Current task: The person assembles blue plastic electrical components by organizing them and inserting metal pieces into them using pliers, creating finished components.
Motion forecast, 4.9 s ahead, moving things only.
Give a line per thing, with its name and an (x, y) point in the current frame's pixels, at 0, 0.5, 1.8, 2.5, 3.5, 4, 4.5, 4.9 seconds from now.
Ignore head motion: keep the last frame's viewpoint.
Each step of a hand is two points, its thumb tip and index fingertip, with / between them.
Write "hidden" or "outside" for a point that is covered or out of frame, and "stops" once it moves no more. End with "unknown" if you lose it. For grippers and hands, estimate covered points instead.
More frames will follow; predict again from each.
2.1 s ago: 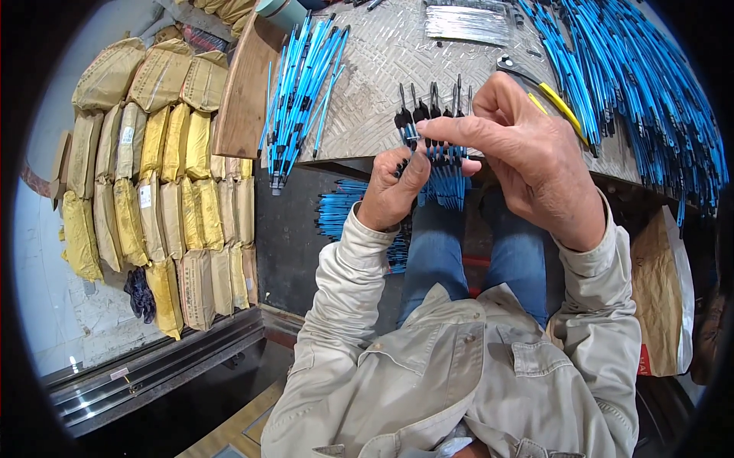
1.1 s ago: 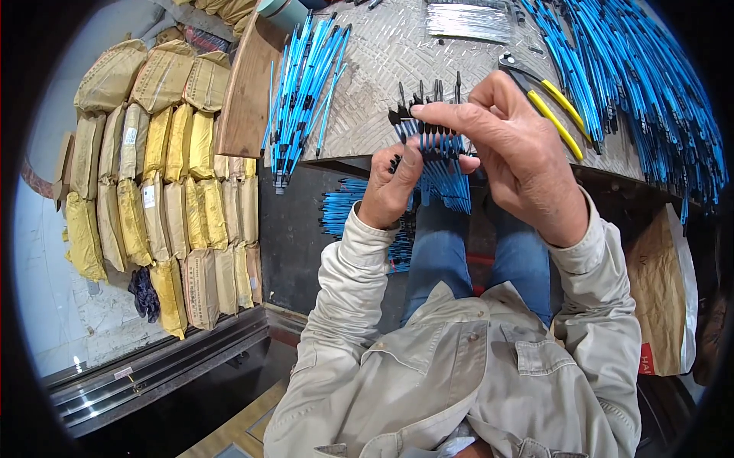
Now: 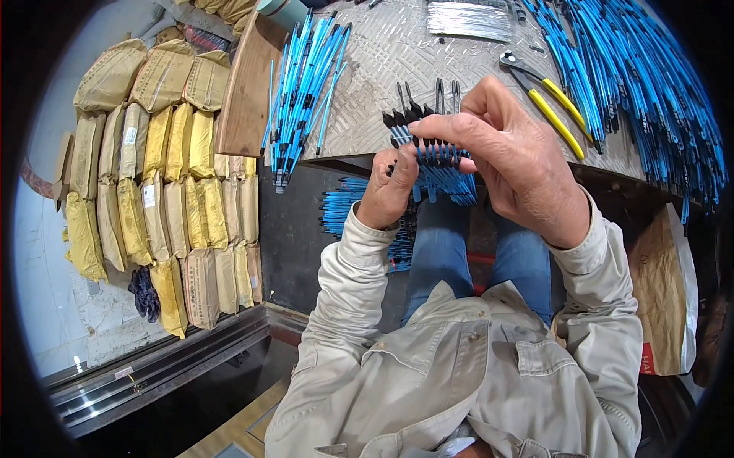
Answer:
bundle of blue ribs with black joints: (434, 152) (432, 156) (455, 136) (450, 138) (446, 142) stops
thin metal wire: (431, 143) (426, 151) (465, 143) (454, 142) (450, 146) stops
thin metal wire: hidden hidden hidden (486, 91) (490, 94) (491, 98) (485, 96) (470, 94)
left hand: (406, 151)/(452, 151) (446, 171)/(453, 161) (480, 157)/(486, 144) (476, 159)/(481, 149) (475, 164)/(481, 154) (474, 168)/(480, 155) stops
right hand: (482, 160)/(428, 126) (472, 153)/(420, 124) (468, 13)/(470, 12) (508, 99)/(502, 86) (501, 97)/(481, 78) (498, 107)/(476, 92) (492, 106)/(484, 95) (479, 99)/(472, 88)

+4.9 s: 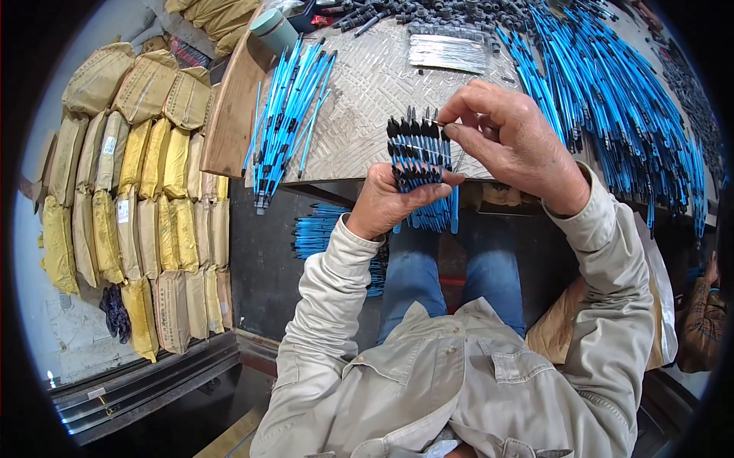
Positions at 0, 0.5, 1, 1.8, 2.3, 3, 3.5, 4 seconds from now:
bundle of blue ribs with black joints: (420, 167) (418, 170) (416, 172) (418, 175) (422, 175) (416, 183) (418, 189) (422, 183)
thin metal wire: (422, 173) (421, 177) (425, 169) (428, 175) (429, 177) (429, 189) (421, 193) (427, 177)
thin metal wire: (447, 124) (435, 130) (423, 134) (417, 137) (421, 138) (407, 145) (406, 160) (411, 142)
left hand: (446, 192)/(452, 178) (442, 198)/(451, 179) (441, 202)/(449, 181) (443, 207)/(453, 186) (445, 208)/(455, 188) (440, 211)/(449, 192) (430, 219)/(441, 200) (437, 207)/(441, 175)
right hand: (455, 128)/(449, 118) (439, 139)/(430, 127) (428, 145)/(427, 128) (426, 144)/(417, 131) (434, 143)/(417, 129) (422, 155)/(405, 135) (419, 170)/(398, 152) (426, 153)/(418, 142)

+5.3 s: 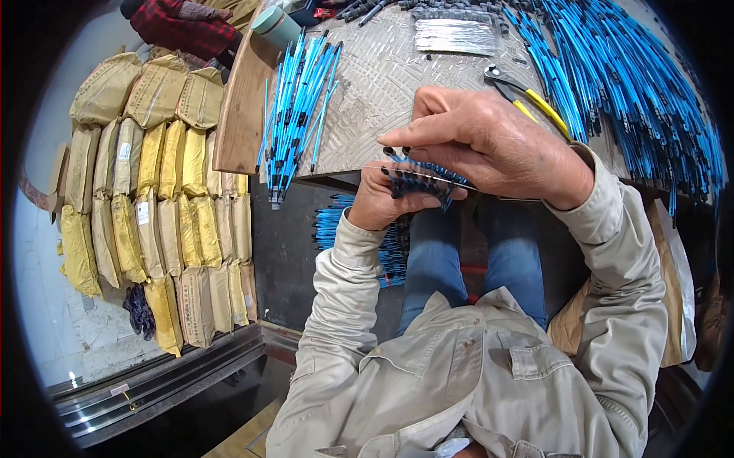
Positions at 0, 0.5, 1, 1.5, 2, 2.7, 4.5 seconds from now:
bundle of blue ribs with black joints: (422, 180) (422, 175) (417, 182) (422, 192) (439, 159) (437, 186) (438, 185)
thin metal wire: (434, 179) (425, 172) (421, 175) (447, 194) (451, 171) (424, 216) (435, 208)
thin metal wire: hidden hidden (386, 144) (378, 150) (440, 137) (419, 183) (448, 180)
left hand: (438, 206)/(445, 178) (437, 197)/(439, 164) (440, 197)/(443, 170) (448, 211)/(450, 181) (460, 195)/(463, 179) (461, 216)/(469, 202) (452, 221)/(468, 197)
right hand: (424, 154)/(395, 139) (416, 149)/(391, 134) (407, 150)/(394, 134) (398, 153)/(391, 140) (493, 146)/(475, 122) (448, 173)/(422, 147) (444, 168)/(421, 135)

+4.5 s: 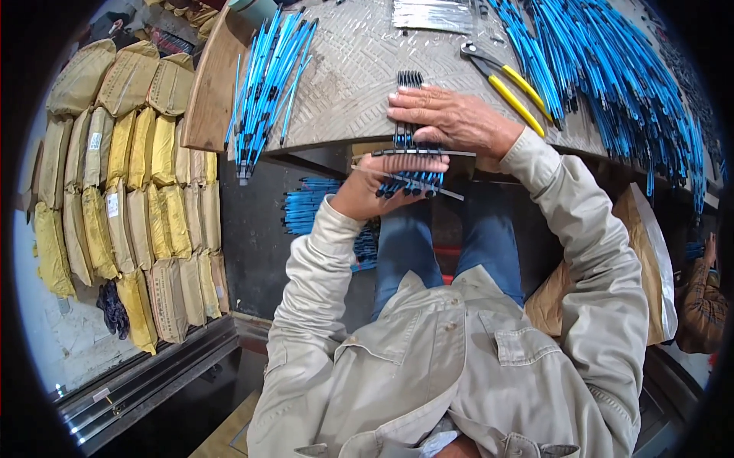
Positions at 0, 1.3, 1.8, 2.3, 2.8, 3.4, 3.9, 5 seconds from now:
bundle of blue ribs with black joints: (411, 158) (424, 167) (425, 165) (429, 169) (422, 171) (424, 171) (425, 170) (434, 171)
thin metal wire: (408, 181) (417, 181) (424, 200) (426, 202) (415, 208) (417, 207) (420, 206) (436, 201)
thin metal wire: (422, 152) (438, 163) (447, 183) (453, 183) (438, 188) (440, 186) (443, 186) (458, 183)
left hand: (426, 195)/(442, 168) (400, 195)/(437, 122) (395, 149)/(439, 121) (403, 177)/(441, 121) (406, 164)/(439, 121) stops
right hand: (417, 142)/(394, 110) (407, 81)/(395, 74) (433, 10)/(439, 10) (461, 89)/(457, 85) (470, 83)/(456, 76) (469, 82)/(455, 76) (470, 82)/(456, 76) (452, 77)/(450, 74)

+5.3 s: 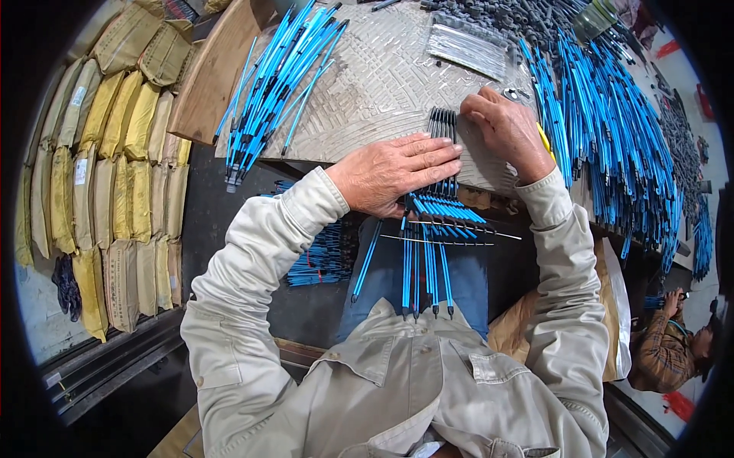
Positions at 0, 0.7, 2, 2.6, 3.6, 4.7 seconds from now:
bundle of blue ribs with black joints: (438, 211) (441, 213) (433, 202) (430, 216) (432, 205) (438, 184)
left hand: (402, 192)/(461, 164) (409, 206)/(458, 169) (428, 221)/(456, 163) (433, 209)/(462, 152) (431, 192)/(456, 150) (449, 202)/(453, 159)
right hand: (473, 115)/(471, 112) (464, 117)/(466, 113) (518, 252)/(518, 241) (460, 249)/(470, 232) (442, 221)/(432, 198) (493, 214)/(528, 175)

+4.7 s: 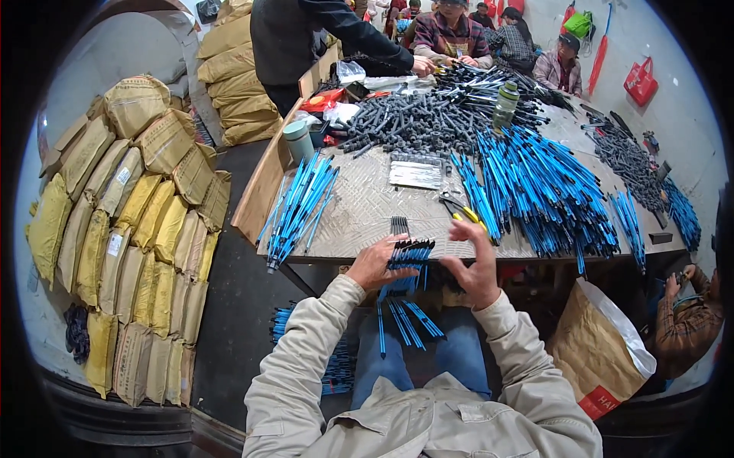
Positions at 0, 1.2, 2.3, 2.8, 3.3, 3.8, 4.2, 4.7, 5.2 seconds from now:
bundle of blue ribs with black joints: (407, 266) (472, 291) (463, 348) (463, 344) (465, 346) (466, 348) (468, 351) (471, 355) (474, 349)
thin metal wire: hidden hidden (463, 303) (466, 299) (467, 301) (470, 303) (475, 305) (479, 313) (480, 308)
left hand: (416, 275)/(414, 248) (473, 324)/(479, 310) (442, 308)/(443, 303) (445, 302)/(448, 302) (444, 302)/(447, 300) (448, 307)/(456, 305) (448, 306)/(457, 307) (454, 316)/(461, 311) (457, 309)/(464, 304)
right hand: (434, 262)/(445, 230) (468, 277)/(456, 268) (453, 333)/(444, 326) (454, 326)/(443, 323) (454, 330)/(443, 323) (457, 333)/(446, 328) (459, 335)/(449, 330) (462, 340)/(453, 333) (466, 338)/(456, 331)

